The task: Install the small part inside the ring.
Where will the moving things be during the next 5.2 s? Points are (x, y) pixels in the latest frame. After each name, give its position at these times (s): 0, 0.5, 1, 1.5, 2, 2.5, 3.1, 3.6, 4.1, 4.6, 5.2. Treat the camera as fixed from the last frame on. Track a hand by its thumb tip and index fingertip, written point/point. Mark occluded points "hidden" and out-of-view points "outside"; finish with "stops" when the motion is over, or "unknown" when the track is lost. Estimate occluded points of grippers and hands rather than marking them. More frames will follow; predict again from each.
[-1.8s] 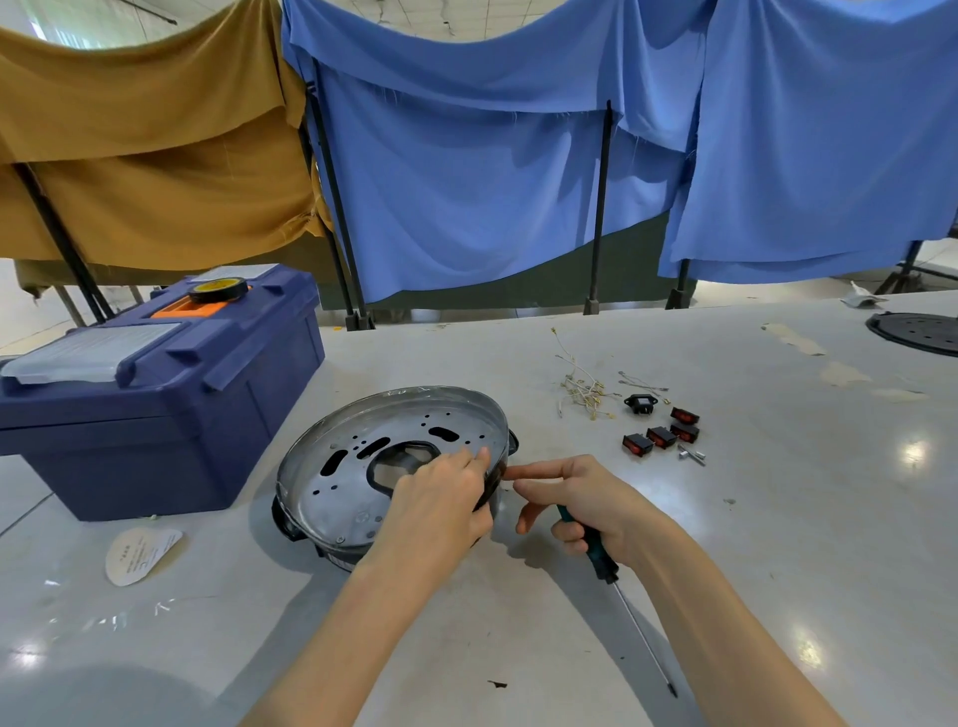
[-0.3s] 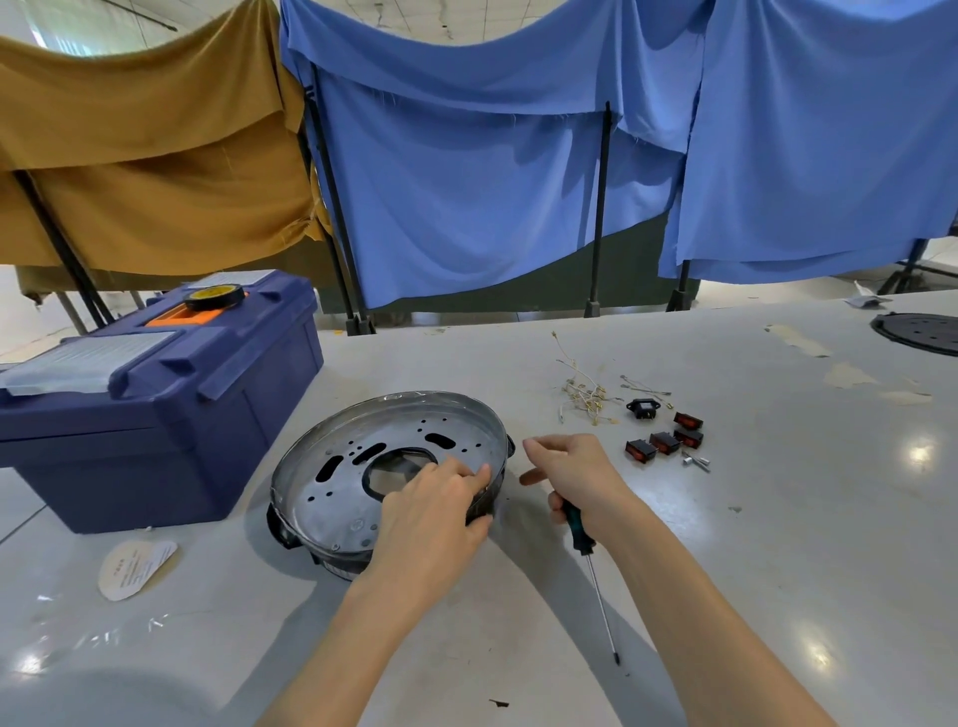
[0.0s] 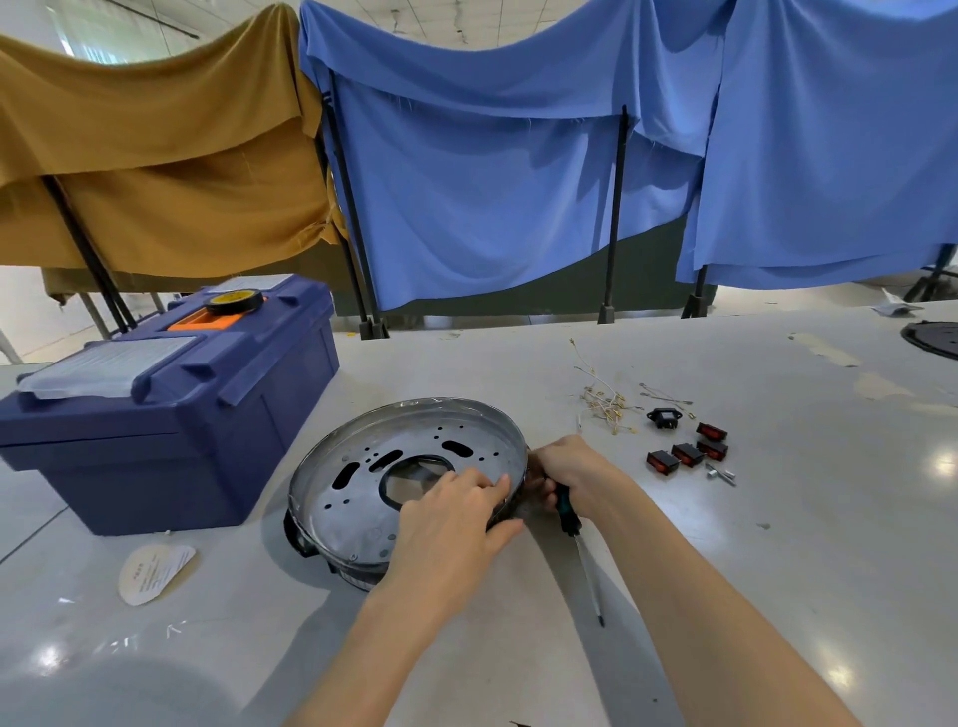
round black housing with perforated metal pan: (409, 487) (415, 485) (421, 482) (435, 475) (442, 473) (441, 472) (442, 473) (442, 468) (442, 425) (434, 389) (424, 394)
screwdriver with teal and black handle: (575, 535) (586, 548) (593, 553) (655, 568) (775, 542) (778, 538) (756, 542) (619, 573) (611, 563) (571, 523) (495, 469)
small silver screw: (711, 474) (711, 474) (711, 474) (711, 474) hidden hidden hidden hidden hidden (522, 411) (458, 348)
left hand: (525, 504)/(513, 459) (515, 508)/(509, 484) (513, 537)/(511, 497) (502, 523)/(497, 504) (514, 505)/(508, 500) (512, 508)/(508, 498) (501, 527)/(513, 506) (501, 509)/(499, 500) (485, 436)/(486, 430) (443, 378)/(435, 358) (411, 389)/(416, 372)
right hand: (521, 462)/(519, 475) (528, 470)/(539, 478) (534, 474)/(538, 480) (579, 474)/(583, 493) (735, 488)/(711, 471) (730, 483)/(719, 473) (684, 477)/(688, 486) (552, 516)/(541, 503) (552, 485)/(552, 484) (522, 428)/(516, 422) (462, 356)/(462, 360)

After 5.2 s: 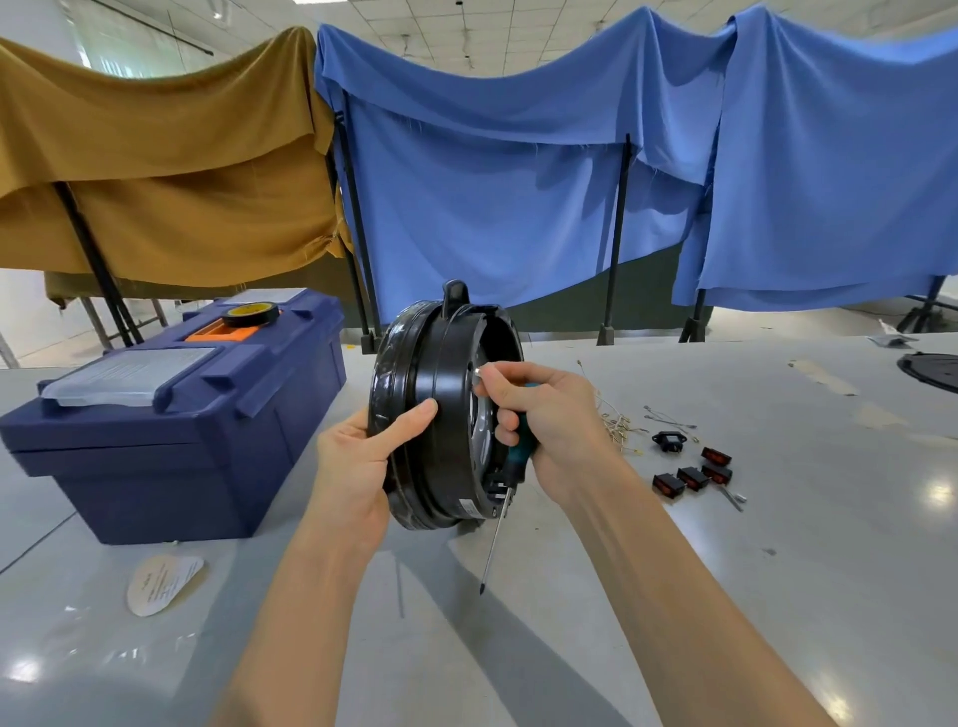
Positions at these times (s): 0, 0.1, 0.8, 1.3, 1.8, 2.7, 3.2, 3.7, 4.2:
round black housing with perforated metal pan: (443, 414) (445, 413) (452, 412) (455, 414) (456, 413) (467, 410) (447, 438) (473, 471) (475, 477)
screwdriver with teal and black handle: (510, 489) (509, 487) (521, 478) (520, 478) (529, 476) (518, 501) (585, 563) (605, 594) (604, 567)
left hand: (431, 409)/(435, 391) (432, 409)/(436, 392) (447, 409)/(446, 389) (453, 410)/(451, 385) (454, 409)/(452, 387) (474, 399)/(468, 386) (501, 461)/(498, 460) (526, 518)/(531, 491) (523, 524)/(525, 493)
right hand: (480, 377)/(480, 381) (479, 375)/(479, 378) (488, 370)/(491, 377) (482, 372)/(482, 374) (496, 364)/(499, 371) (519, 375)/(511, 366) (544, 472)/(539, 460) (564, 521)/(586, 511) (573, 503)/(596, 496)

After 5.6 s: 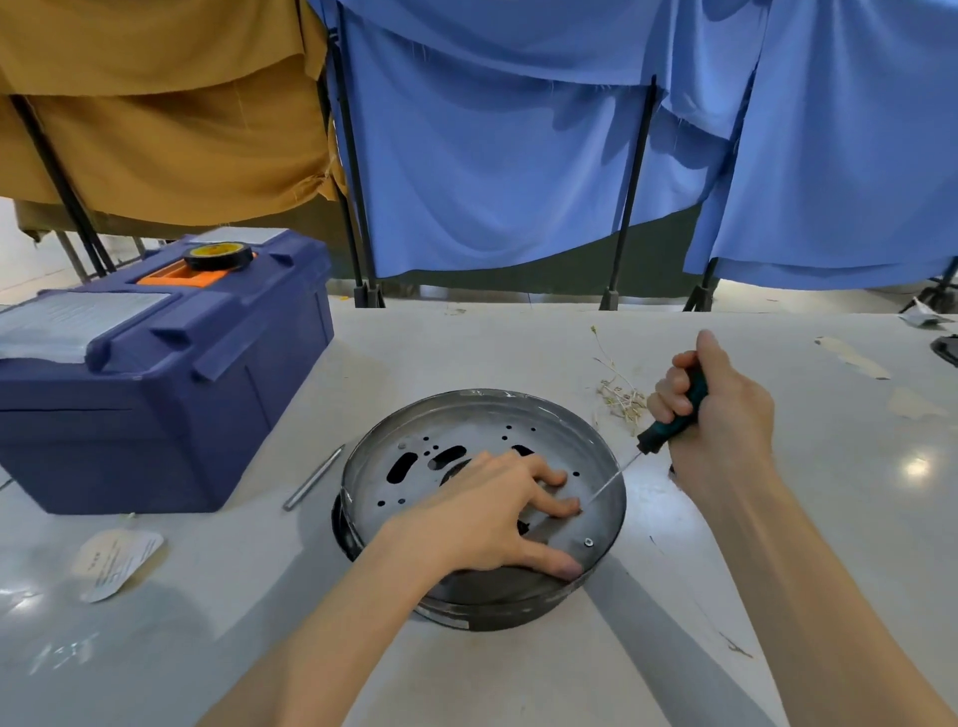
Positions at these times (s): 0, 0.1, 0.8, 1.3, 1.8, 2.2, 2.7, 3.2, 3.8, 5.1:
round black housing with perforated metal pan: (482, 505) (478, 516) (473, 551) (473, 556) stops
screwdriver with teal and black handle: (641, 451) (658, 462) (657, 481) (663, 482) (645, 479) (631, 488) (618, 487) (629, 486) (619, 482) (635, 484)
left hand: (580, 563)/(584, 497) (588, 569)/(584, 499) (616, 582)/(566, 516) (628, 580)/(569, 522) (628, 591)/(614, 505) (648, 526)/(634, 497) (621, 506)/(620, 501) (634, 466)/(644, 457) (633, 459)/(642, 452) (646, 473)/(641, 461)
right hand: (697, 331)/(677, 363) (710, 328)/(697, 368) (702, 344)/(695, 388) (710, 330)/(697, 386) (684, 340)/(653, 386) (615, 395)/(615, 390) (619, 401)/(593, 350) (599, 393)/(595, 354) (606, 391)/(625, 379) (605, 376)/(667, 399)

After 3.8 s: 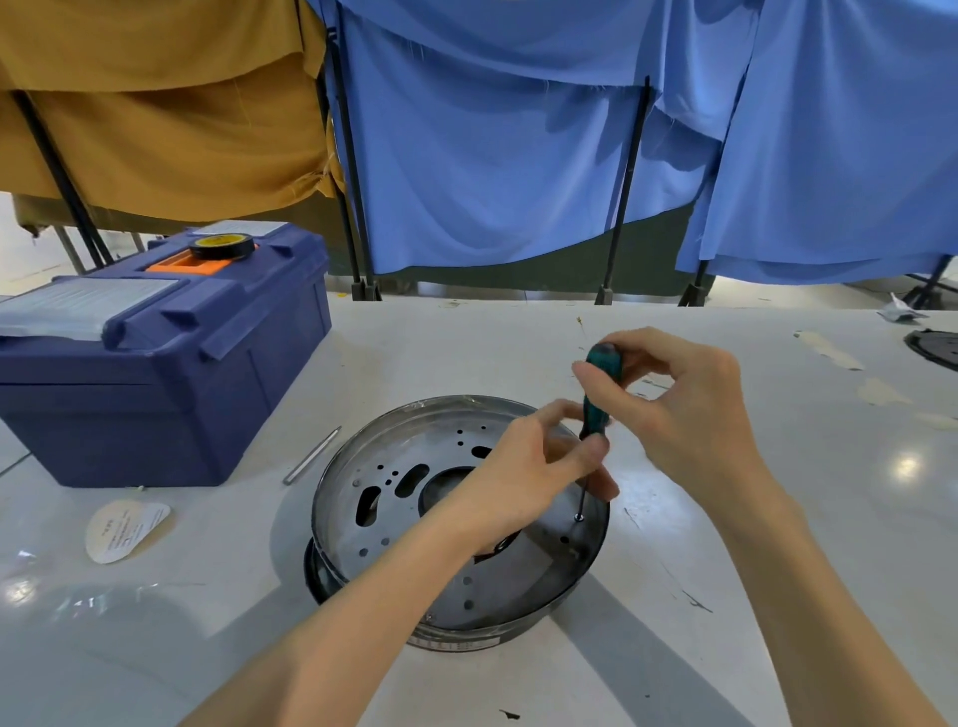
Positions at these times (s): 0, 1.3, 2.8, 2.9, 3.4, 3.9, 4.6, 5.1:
left hand: (602, 429)/(612, 424) (613, 440)/(611, 431) (581, 441)/(594, 429) (576, 434)/(592, 431) (593, 432)/(608, 430) (593, 435)/(599, 422) (599, 440)/(614, 436) (589, 436)/(610, 432)
right hand: (575, 364)/(593, 355) (574, 351)/(631, 372) (547, 367)/(588, 347) (559, 365)/(564, 340) (568, 362)/(600, 362) (564, 352)/(616, 348) (562, 361)/(609, 381) (561, 358)/(611, 373)

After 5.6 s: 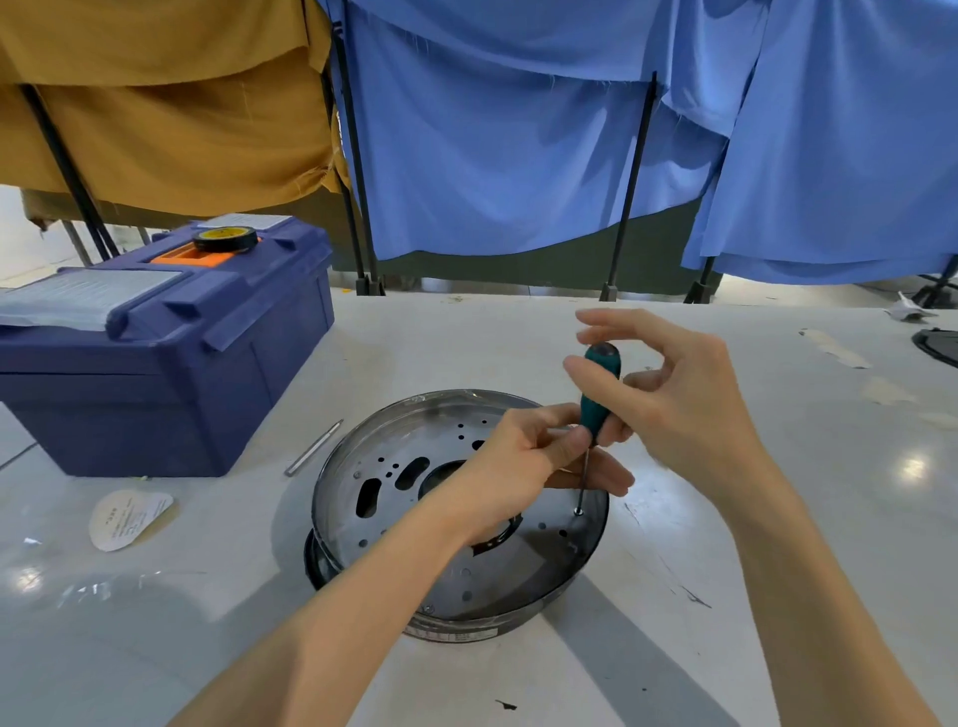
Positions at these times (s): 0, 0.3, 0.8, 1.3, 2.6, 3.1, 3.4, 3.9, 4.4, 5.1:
left hand: (586, 429)/(619, 430) (592, 429)/(617, 419) (582, 423)/(616, 431) (598, 438)/(616, 429) (599, 440)/(611, 432) (583, 428)/(618, 436) (596, 438)/(613, 411) (583, 435)/(618, 439) (578, 429)/(611, 435) (582, 426)/(616, 428)
right hand: (566, 358)/(575, 342) (558, 355)/(602, 374) (574, 344)/(578, 329) (577, 338)/(600, 355) (572, 342)/(626, 371) (561, 350)/(588, 364) (569, 351)/(629, 380) (565, 341)/(593, 356) (573, 359)/(580, 345) (567, 360)/(577, 342)

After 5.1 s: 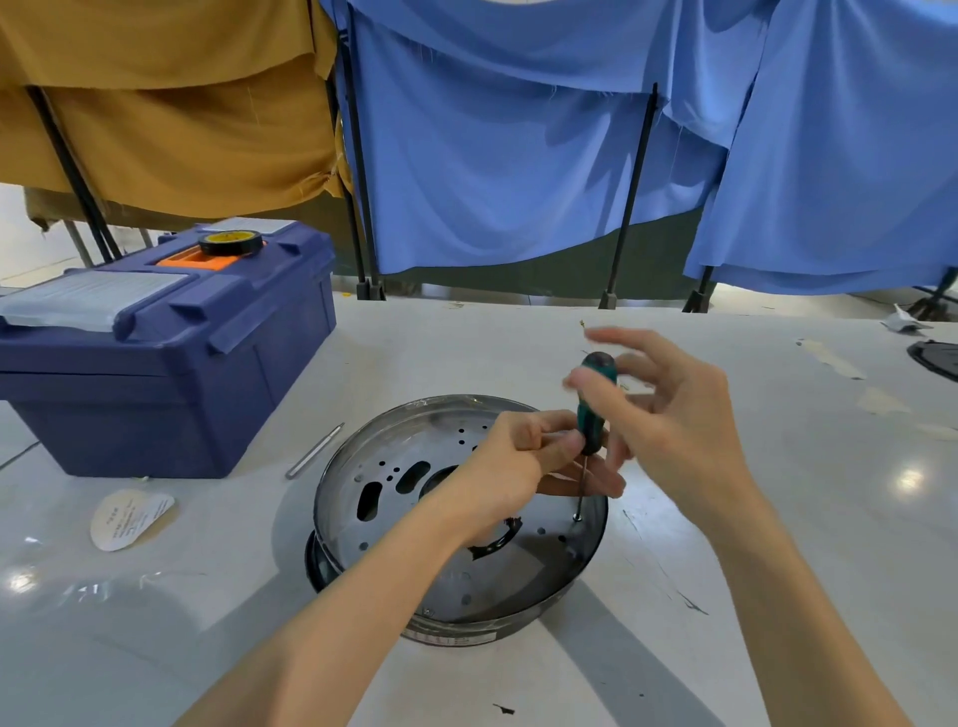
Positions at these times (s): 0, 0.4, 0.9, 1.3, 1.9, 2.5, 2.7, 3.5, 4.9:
screwdriver with teal and black handle: (587, 454) (585, 454) (600, 458) (586, 446) (590, 448) (600, 447) (598, 457) (588, 455) (606, 457)
left hand: (581, 432)/(616, 434) (582, 435)/(614, 438) (587, 474)/(613, 443) (580, 436)/(605, 439) (601, 441)/(616, 418) (602, 441)/(613, 425) (591, 435)/(616, 433) (588, 435)/(612, 428) (613, 450)/(619, 440)
right hand: (568, 367)/(578, 350) (562, 368)/(584, 352) (567, 368)/(609, 392) (578, 354)/(581, 332) (570, 351)/(584, 354) (566, 355)/(630, 382) (580, 357)/(586, 359) (572, 377)/(575, 353) (588, 356)/(610, 370)

